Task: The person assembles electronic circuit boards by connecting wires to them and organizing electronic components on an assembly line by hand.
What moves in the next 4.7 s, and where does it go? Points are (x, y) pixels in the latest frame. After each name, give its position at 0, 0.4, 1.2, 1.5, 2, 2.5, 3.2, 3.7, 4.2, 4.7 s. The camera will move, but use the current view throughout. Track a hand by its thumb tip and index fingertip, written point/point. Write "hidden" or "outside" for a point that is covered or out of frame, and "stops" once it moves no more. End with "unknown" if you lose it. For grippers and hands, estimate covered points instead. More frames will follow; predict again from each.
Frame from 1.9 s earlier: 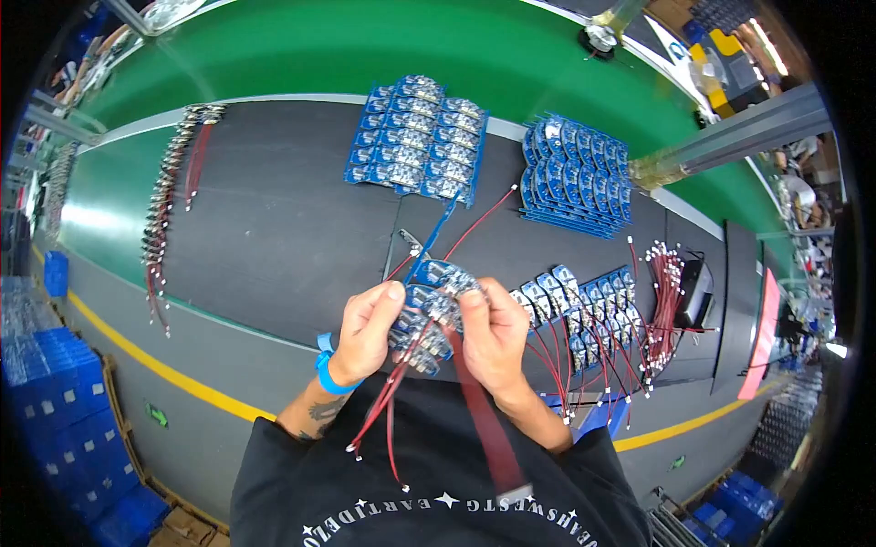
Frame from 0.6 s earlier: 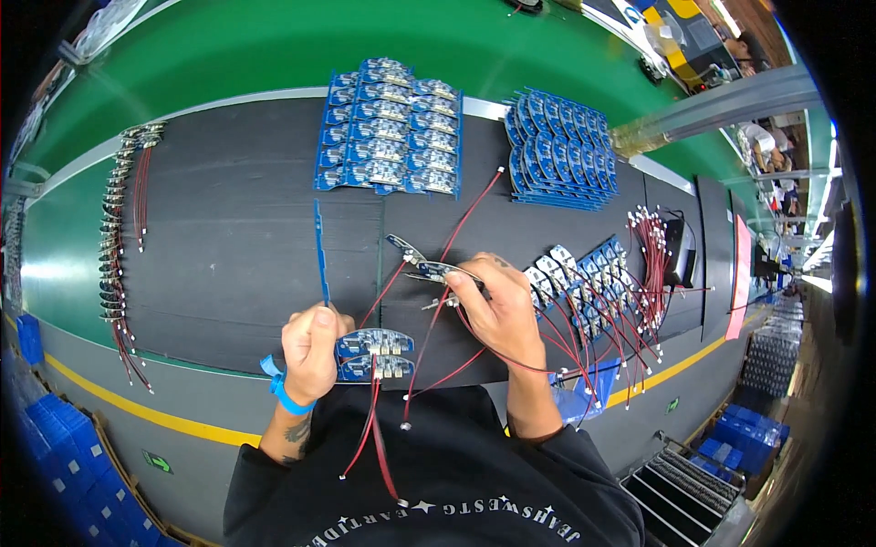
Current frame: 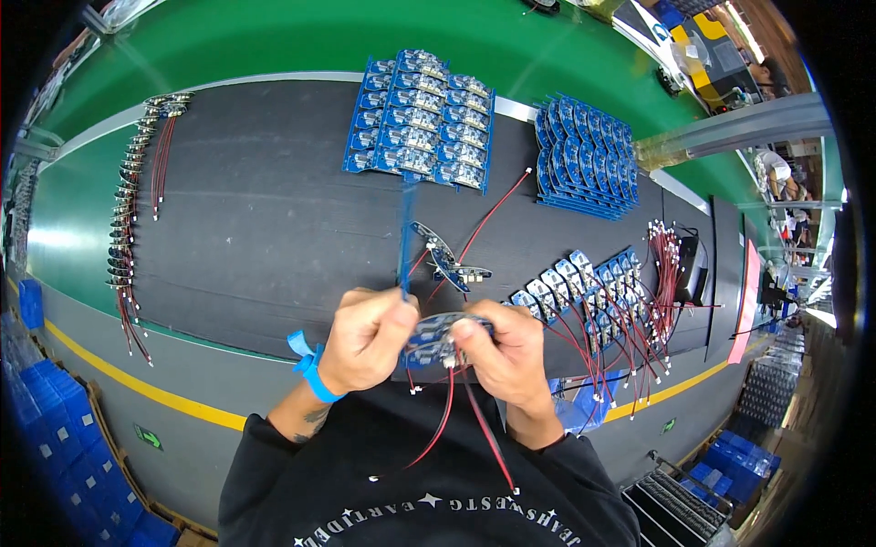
blue circuit panel edge strip: (407, 239) (437, 260) (416, 256) (302, 211) (430, 226) (408, 217) (622, 382) hidden hidden hidden
curved circuit board with red wire: (449, 327) (445, 327) (428, 306) stops
curved circuit board with red wire: (435, 354) (445, 384) (431, 351) (441, 247) (420, 235) stops
wired circuit panel with blue edge strip: (553, 289) (553, 289) (553, 289) (553, 289) (553, 289) (553, 289) (553, 289) (553, 289) (553, 289) (542, 320)
left hand: (421, 311)/(397, 333) (404, 348)/(398, 390) (410, 351)/(400, 380) (338, 300)/(345, 342) (412, 298)/(403, 313) (406, 295)/(399, 311) (419, 357)/(410, 337) (390, 310)/(388, 315) (497, 338)/(513, 305) (482, 336)/(484, 321)
right hand: (451, 318)/(451, 330) (467, 310)/(449, 340) (446, 335)/(430, 335) (468, 260)/(465, 248) (475, 219)/(478, 218) (488, 259)/(501, 248) (584, 374)/(605, 357) (670, 351)/(684, 333) (603, 230)/(617, 211) (589, 297)/(593, 288)

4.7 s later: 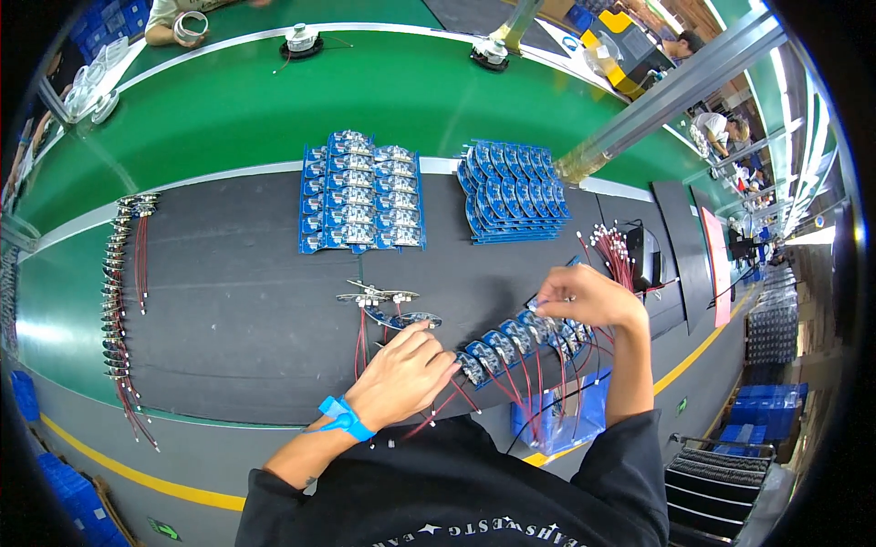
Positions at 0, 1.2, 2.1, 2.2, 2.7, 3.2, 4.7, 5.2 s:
wired circuit panel with blue edge strip: (501, 346) (446, 430) (452, 380) (455, 381) (465, 385) (433, 396) (320, 425) (334, 416)
curved circuit board with red wire: hidden hidden (470, 328) (481, 329) (493, 335) (472, 341) (427, 370) (427, 370)
curved circuit board with red wire: hidden hidden (473, 360) (478, 357) (483, 362) (471, 382) (483, 328) (429, 300)
left hand: (451, 374)/(449, 360) (480, 393)/(490, 416) (451, 359)/(447, 341) (449, 357)/(453, 359) (451, 370)/(448, 386) (417, 371)/(440, 408) (303, 379)/(332, 441) (299, 376)/(333, 430)
right hand: (542, 314)/(544, 305) (508, 415)/(499, 394) (483, 331)/(483, 338) (495, 325)/(492, 336) (502, 336)/(510, 363) (501, 326)/(489, 383) (480, 323)/(478, 309) (443, 339)/(448, 332)

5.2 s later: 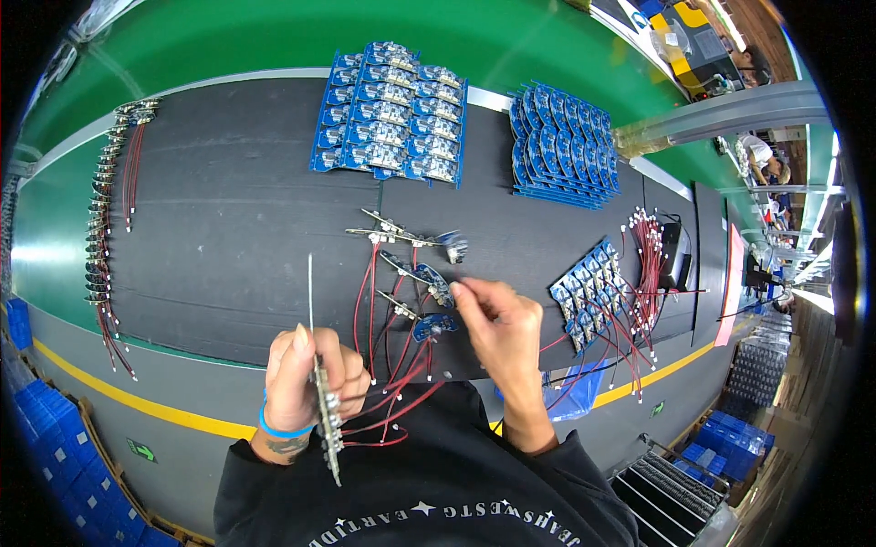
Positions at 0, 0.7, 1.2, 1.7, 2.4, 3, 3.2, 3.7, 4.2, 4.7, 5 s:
wired circuit panel with blue edge strip: (322, 380) (426, 342) (416, 323) (395, 307) (395, 294) (429, 274) (427, 262) (446, 247) (468, 237) (529, 254) (543, 271)
curved circuit board with red wire: hidden (436, 390) (396, 421) (426, 359) (433, 340) (445, 347) (451, 334) (458, 317) (430, 280) (416, 279) (421, 254)
curved circuit board with red wire: hidden (461, 326) (451, 318) (418, 303) (431, 277) (473, 270) (470, 260) (490, 257) (515, 241) (571, 249) (585, 273)
curved circuit board with red wire: hidden (447, 355) (447, 348) (423, 333) (433, 312) (460, 305) (460, 293) (481, 288) (498, 272) (552, 283) (562, 307)
curved circuit board with red wire: hidden (436, 408) (430, 437) (429, 407) (429, 361) (450, 367) (459, 354) (467, 343) (475, 329) (528, 343) (531, 364)
left hand: (285, 324)/(319, 390) (410, 347)/(398, 367) (377, 345)/(412, 403) (385, 323)/(401, 326) (397, 305)/(386, 328) (415, 309)/(412, 333) (426, 306)/(415, 329) (441, 338)/(433, 334) (417, 286)/(417, 299) (398, 231)/(387, 283) (409, 240)/(381, 245)
right hand: (458, 294)/(465, 287) (471, 349)/(480, 342) (505, 306)/(477, 340) (469, 297)/(451, 321) (479, 272)/(467, 307) (517, 274)/(492, 312) (521, 266)/(492, 301) (526, 274)/(504, 271) (544, 264)/(524, 259) (595, 265)/(569, 269) (612, 286)/(582, 291)

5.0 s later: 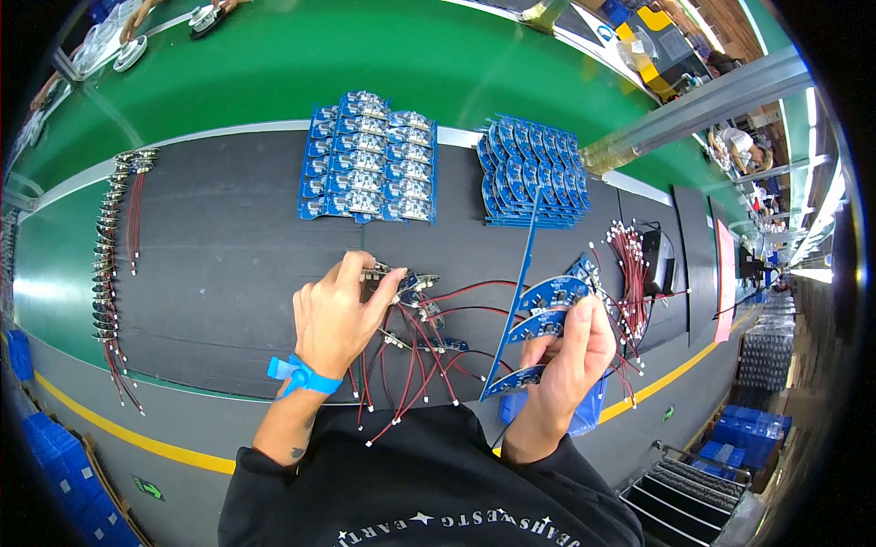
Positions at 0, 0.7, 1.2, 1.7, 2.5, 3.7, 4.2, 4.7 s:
wired circuit panel with blue edge strip: (519, 294) (464, 283) (463, 286) (286, 252) (287, 256) (272, 270) (262, 262) (228, 269)
curved circuit board with red wire: (554, 291) (493, 302) (497, 335) (493, 282) (409, 312) hidden hidden hidden
curved circuit board with red wire: (539, 325) (485, 332) (490, 368) hidden hidden (431, 418) (404, 330) (426, 402)
curved circuit board with red wire: (515, 380) (439, 426) (405, 404) (340, 407) (331, 357) (304, 378) (313, 379) (286, 375)
left hand: (397, 276)/(372, 281) (418, 339)/(435, 400) (415, 341)/(411, 403) (271, 338)/(322, 381) (283, 305)/(314, 341) (270, 326)/(293, 356) (266, 327)/(299, 356) (240, 329)/(273, 356)
right hand: (585, 300)/(558, 309) (540, 320)/(507, 318) (543, 317)/(514, 326) (527, 289)/(501, 300) (456, 433)/(459, 445) (507, 427)/(499, 431) (462, 350)/(450, 351) (493, 387)/(473, 401)

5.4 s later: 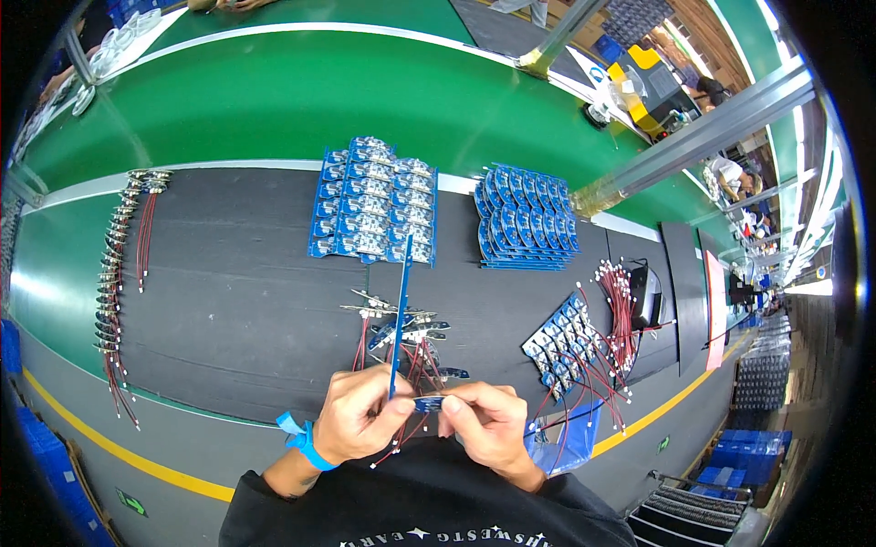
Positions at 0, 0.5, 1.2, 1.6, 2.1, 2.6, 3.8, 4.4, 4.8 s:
wired circuit panel with blue edge strip: (401, 317) (402, 338) (430, 331) (418, 324) (450, 360) (287, 300) (691, 417) hidden hidden
curved circuit board with red wire: (428, 403) (443, 427) (447, 416) (441, 415) (441, 410) (467, 377) hidden hidden hidden
left hand: (409, 394)/(398, 401) (421, 442)/(402, 451) (413, 404)/(381, 416) (407, 407)/(376, 420) (410, 406)/(380, 412) (333, 379)/(344, 404) (338, 371)/(343, 380) (349, 333)/(341, 297) (409, 377)/(392, 326)
right hand: (436, 403)/(432, 398) (459, 418)/(441, 416) (431, 425)/(447, 405) (430, 431)/(440, 398) (435, 421)/(436, 394) (470, 399)/(470, 371) (687, 410)/(684, 404) (480, 366)/(480, 315) (429, 341)/(411, 297)

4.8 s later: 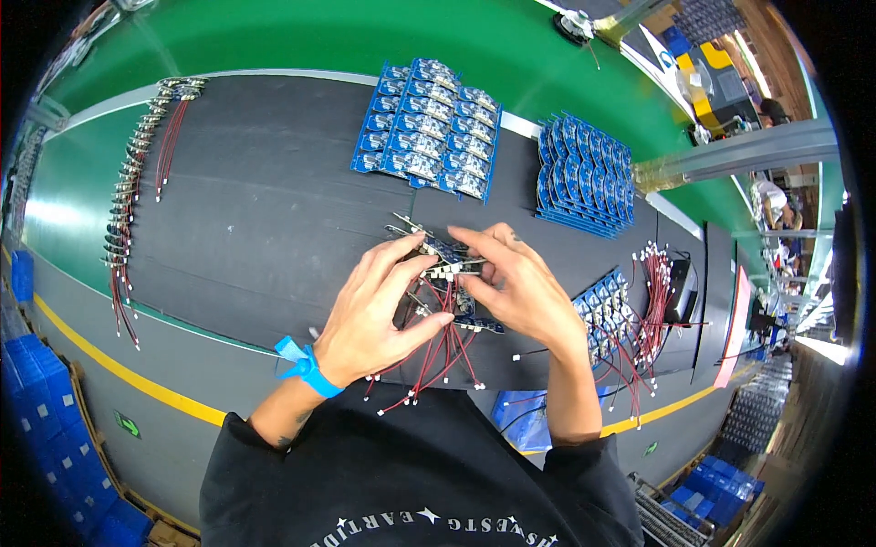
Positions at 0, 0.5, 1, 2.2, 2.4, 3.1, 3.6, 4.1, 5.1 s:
bunch of wired circuit boards: (431, 249) (425, 239) (343, 204) (130, 240) (112, 356) (105, 138) (167, 121) (226, 114) (212, 94)
curved circuit board with red wire: hidden hidden (364, 223) (213, 100) (185, 87) (192, 92) (182, 96) (164, 101) (164, 101)
left hand: (443, 319)/(436, 258) (437, 302)/(419, 232) (345, 248)/(348, 213) (110, 272)/(124, 265) (102, 364)/(114, 349) (93, 160)/(109, 143) (150, 137)/(166, 133) (184, 132)/(185, 135) (188, 146)/(173, 143)
right hand: (471, 283)/(460, 232) (455, 273)/(452, 248) (368, 265)/(356, 200) (219, 107)/(224, 100) (192, 93)/(199, 84) (205, 98)/(208, 92) (196, 98)/(194, 91) (224, 116)/(226, 109) (198, 107)/(210, 101)

